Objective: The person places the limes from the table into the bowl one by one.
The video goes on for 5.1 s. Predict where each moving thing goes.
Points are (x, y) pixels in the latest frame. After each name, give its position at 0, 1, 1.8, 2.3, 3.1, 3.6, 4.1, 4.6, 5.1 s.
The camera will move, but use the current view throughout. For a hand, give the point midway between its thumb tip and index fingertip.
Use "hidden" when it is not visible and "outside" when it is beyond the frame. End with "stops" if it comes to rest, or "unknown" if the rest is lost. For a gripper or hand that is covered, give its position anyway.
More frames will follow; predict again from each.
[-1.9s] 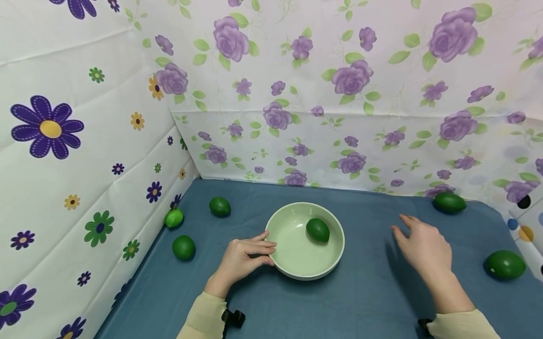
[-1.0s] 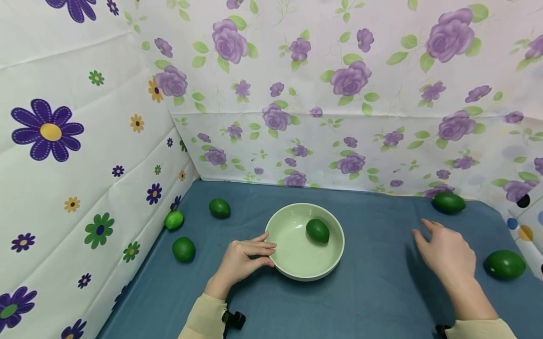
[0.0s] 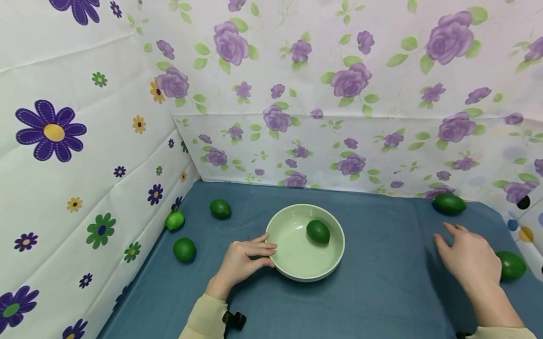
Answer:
right hand: (434, 231) (467, 240) (484, 248) (493, 254) stops

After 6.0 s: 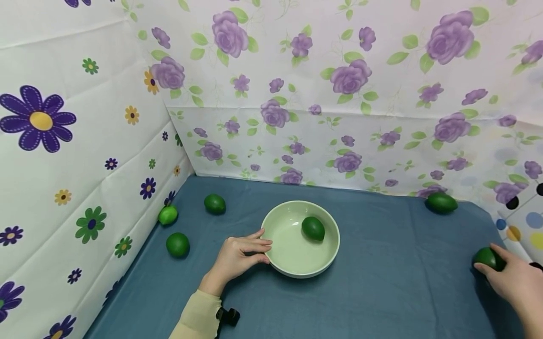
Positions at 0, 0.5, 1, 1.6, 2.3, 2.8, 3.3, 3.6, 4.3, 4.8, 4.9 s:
dark green lime: (490, 261) (491, 262) (491, 261) (490, 261) (491, 261) (491, 262) (490, 262) (491, 261) (484, 255) (468, 247) (465, 245)
right hand: (483, 253) (484, 253) (485, 253) (484, 253) (483, 255) (488, 256) (488, 256) (488, 255) (478, 248) (458, 240) (454, 238)

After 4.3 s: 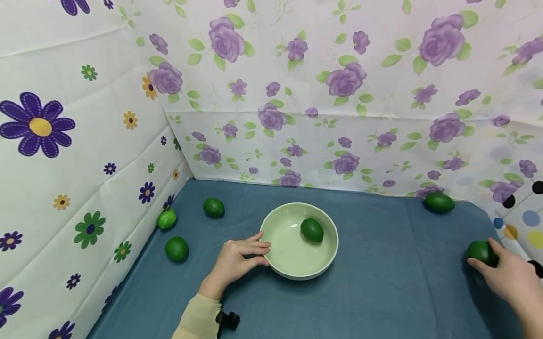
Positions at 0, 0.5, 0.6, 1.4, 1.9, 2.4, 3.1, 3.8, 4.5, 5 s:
dark green lime: (483, 254) (466, 246) (463, 245) (435, 241) (415, 237) (398, 236) (377, 238) (339, 235) (323, 242) (318, 246)
right hand: (476, 247) (456, 240) (452, 238) (420, 233) (402, 232) (386, 232) (365, 232) (332, 230) (316, 236) (311, 241)

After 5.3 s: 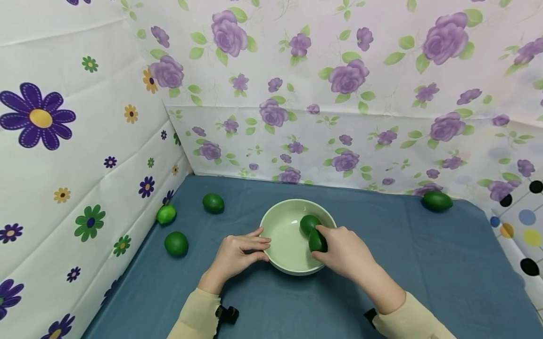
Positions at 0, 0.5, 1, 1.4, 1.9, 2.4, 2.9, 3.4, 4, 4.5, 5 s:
dark green lime: (319, 242) (283, 232) stops
right hand: (309, 240) (313, 244) (313, 245) (312, 244) (310, 243) (314, 235) (324, 229) (339, 224) (357, 222) (378, 221) (398, 218)

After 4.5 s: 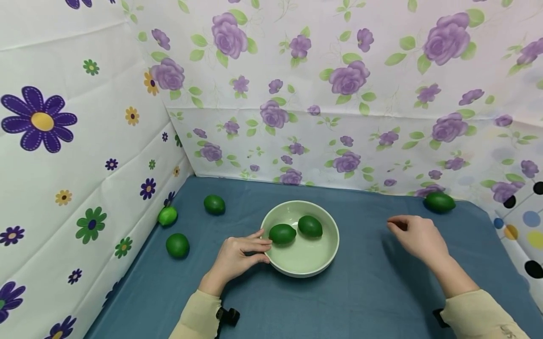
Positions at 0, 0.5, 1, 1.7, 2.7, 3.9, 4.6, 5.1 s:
dark green lime: (440, 202) (440, 202) (440, 202) (440, 202) (437, 201) (436, 206) (433, 207) (423, 205)
right hand: (380, 222) (400, 220) (420, 217) (426, 204) (427, 196) (426, 202) (424, 203) (413, 202)

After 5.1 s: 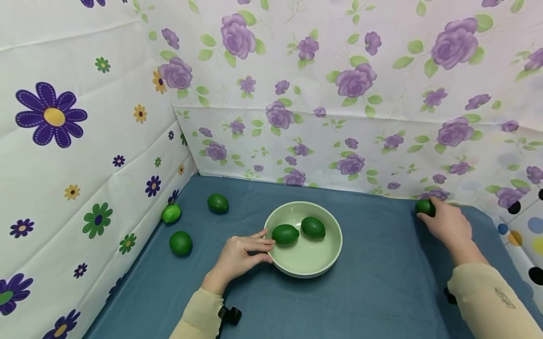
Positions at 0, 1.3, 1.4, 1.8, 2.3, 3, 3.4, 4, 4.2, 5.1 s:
dark green lime: (428, 209) (379, 212) (377, 213) (374, 212) (366, 213) (359, 215) (350, 219) (332, 232) (327, 236) (321, 240)
right hand: (416, 206) (368, 208) (367, 208) (364, 208) (357, 209) (350, 211) (341, 214) (321, 227) (315, 231) (310, 238)

